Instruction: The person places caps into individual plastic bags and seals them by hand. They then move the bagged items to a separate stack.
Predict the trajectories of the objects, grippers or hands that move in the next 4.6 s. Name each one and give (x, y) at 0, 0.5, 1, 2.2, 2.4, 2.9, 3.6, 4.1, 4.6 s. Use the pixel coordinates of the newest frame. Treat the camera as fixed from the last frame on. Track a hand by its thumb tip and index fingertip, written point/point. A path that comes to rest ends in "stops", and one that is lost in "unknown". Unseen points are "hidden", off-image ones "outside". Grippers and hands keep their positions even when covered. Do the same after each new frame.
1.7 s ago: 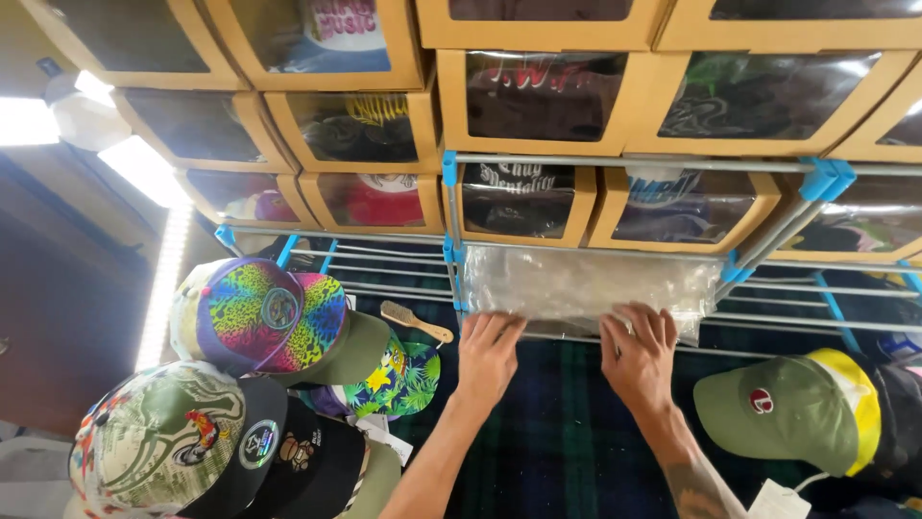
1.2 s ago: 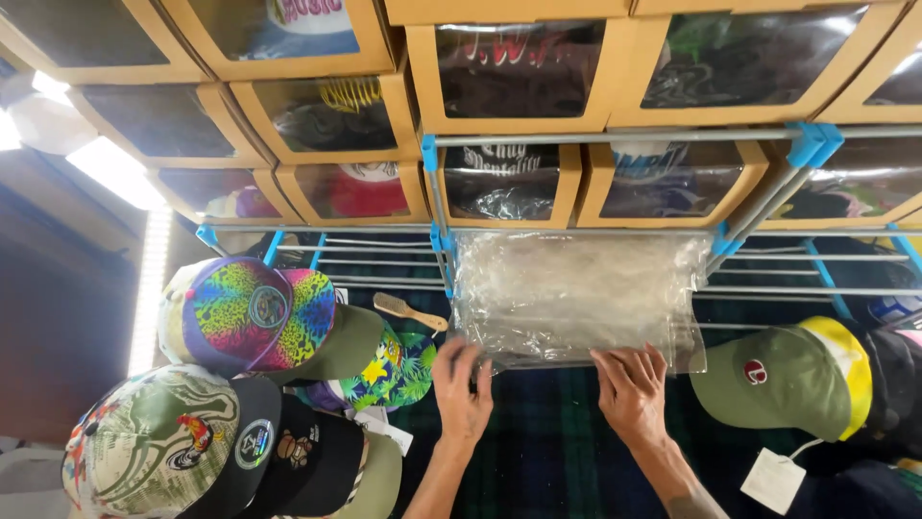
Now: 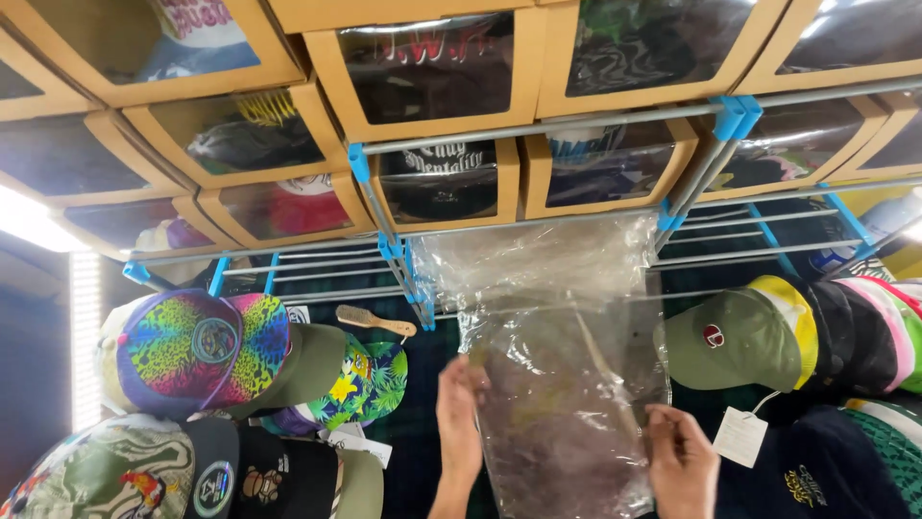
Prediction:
clear plastic bag: (559, 404) (519, 442) (531, 394) (552, 399) (552, 404) (529, 394) (523, 380) (527, 374) (526, 363)
left hand: (460, 393)/(468, 362) (544, 441)/(500, 420) (410, 423)/(421, 418) (512, 491)/outside (500, 488)/(485, 445) (502, 502)/(502, 510) (517, 480)/(517, 470) (513, 448)/(503, 460) (502, 442)/(511, 445)
right hand: (654, 417)/(646, 411) (546, 438)/(550, 446) (641, 391)/(632, 377) (572, 403)/(611, 377) (574, 397)/(577, 364) (576, 420)/(596, 388) (584, 462)/(570, 456) (566, 461)/(561, 450) (556, 435)/(564, 438)

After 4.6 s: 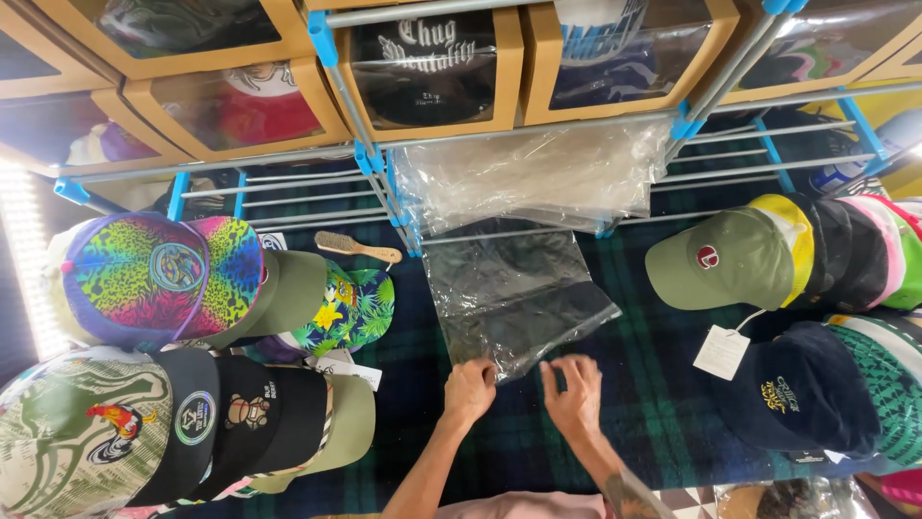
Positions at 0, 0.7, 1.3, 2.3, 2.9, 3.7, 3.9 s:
clear plastic bag: (514, 296) (527, 298) (531, 298) (520, 305) (519, 309) (509, 320) (508, 320)
left hand: (489, 373)/(498, 375) (507, 379)/(501, 391) (528, 385)/(525, 386) (515, 356)/(514, 356) (542, 389)/(544, 365) (544, 364)/(539, 372) (550, 374)/(552, 360)
right hand: (544, 366)/(552, 368) (557, 361)/(550, 366) (537, 383)/(532, 394) (565, 413)/(548, 409) (550, 381)/(565, 358) (569, 391)/(598, 362) (584, 378)/(581, 361)

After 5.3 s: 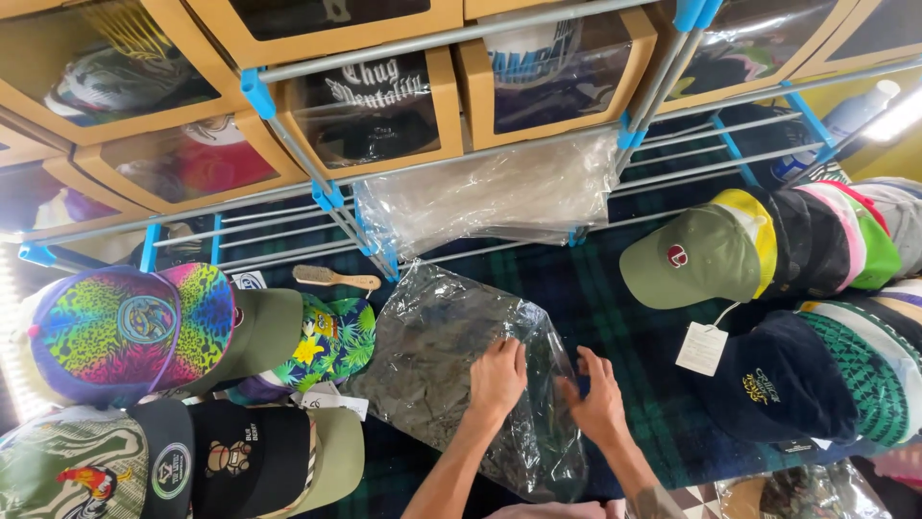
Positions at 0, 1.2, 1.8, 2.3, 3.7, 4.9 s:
clear plastic bag: (473, 372) (478, 380) (546, 350) (515, 336) (519, 328) (508, 352)
rainbow leopard-print cap: (130, 330) (130, 330) (130, 330) (133, 329) (586, 437) (513, 352)
left hand: (521, 346)/(519, 357) (550, 413)/(535, 374) (561, 442)/(568, 428) (547, 457)/(545, 418) (514, 392)/(528, 376) (554, 491)/(563, 469)
right hand: (559, 379)/(580, 347) (618, 401)/(601, 406) (266, 333)/(277, 315) (214, 304)/(221, 299) (635, 484)/(632, 472) (532, 403)/(534, 396)

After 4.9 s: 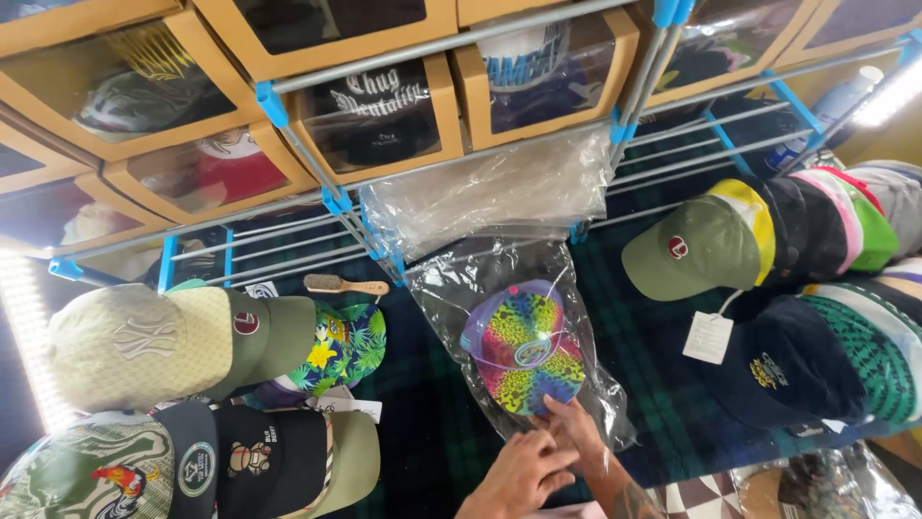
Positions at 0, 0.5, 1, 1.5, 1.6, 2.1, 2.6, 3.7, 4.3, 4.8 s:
clear plastic bag: (519, 343) (525, 368) (521, 377) (517, 375) (521, 377) (520, 376) (514, 380) (509, 393) (511, 391) (509, 374)
rainbow leopard-print cap: (523, 346) (499, 337) (494, 329) (478, 337) (474, 333) (471, 330) (472, 335) (486, 331) (488, 328) (485, 315)
left hand: (571, 475)/(579, 454) (518, 430)/(507, 406) (484, 428)/(489, 408) (469, 384)/(449, 372) (471, 388)/(461, 376) (462, 377)/(454, 376) (466, 392)/(452, 381) (434, 388)/(427, 378) (432, 378)/(414, 360) (426, 356)/(427, 346)
right hand: (545, 394)/(546, 388) (521, 382)/(527, 373) (509, 374)/(512, 375) (503, 382)/(506, 375) (500, 373)/(502, 364) (508, 369)/(509, 376) (557, 333)/(573, 312) (559, 349)/(559, 347) (555, 348)/(556, 343) (562, 320)/(561, 312)

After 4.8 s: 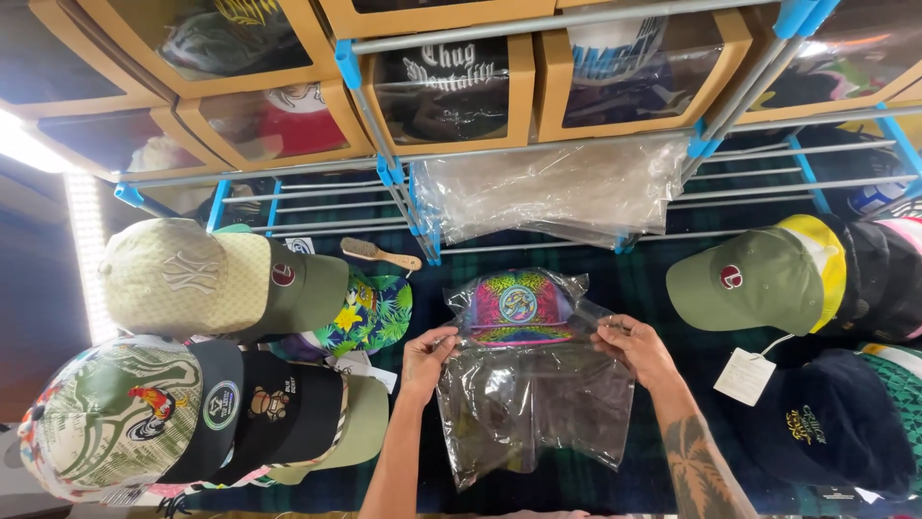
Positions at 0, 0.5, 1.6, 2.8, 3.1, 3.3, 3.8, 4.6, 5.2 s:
clear plastic bag: (533, 372) (536, 402) (532, 338) (524, 323) stops
rainbow leopard-print cap: (519, 308) (519, 350) (523, 338) (517, 320) stops
left hand: (453, 339)/(457, 329) (443, 417)/(460, 389) (447, 348)/(464, 357) (457, 274)/(457, 277) (446, 273)/(449, 277) (447, 271)/(449, 276) (448, 273)/(451, 277) (459, 276)/(456, 277) (459, 272)/(458, 275)
right hand: (597, 329)/(597, 321) (619, 407)/(610, 365) (602, 339)/(595, 348) (583, 273)/(582, 273) (592, 264)/(591, 264) (592, 262)/(592, 264) (587, 263)/(589, 265) (580, 271)/(584, 272) (573, 275)/(575, 275)

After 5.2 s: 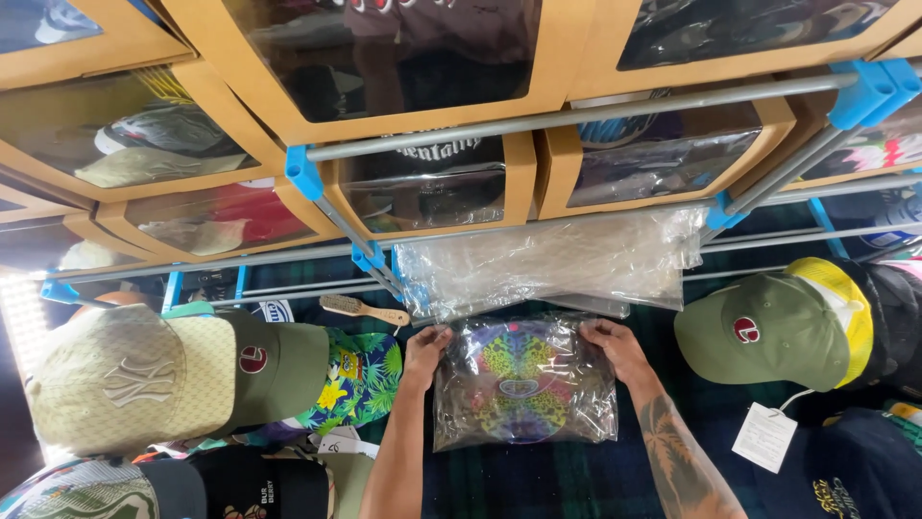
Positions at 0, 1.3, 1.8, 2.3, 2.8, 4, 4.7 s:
clear plastic bag: (524, 381) (526, 387) (532, 387) (534, 418) (534, 403) (582, 415) outside
rainbow leopard-print cap: (520, 381) (523, 388) (530, 392) (529, 427) (531, 407) (585, 423) outside
left hand: (452, 327)/(452, 330) (450, 352)/(432, 350) (446, 390)/(449, 395) (478, 462)/(472, 444) (499, 446)/(490, 432) (543, 451)/(535, 438) outside
right hand: (576, 330)/(578, 327) (587, 345)/(605, 342) (613, 383)/(608, 408) (608, 461)/(601, 446) (564, 440)/(571, 445) (606, 462)/(613, 466) outside

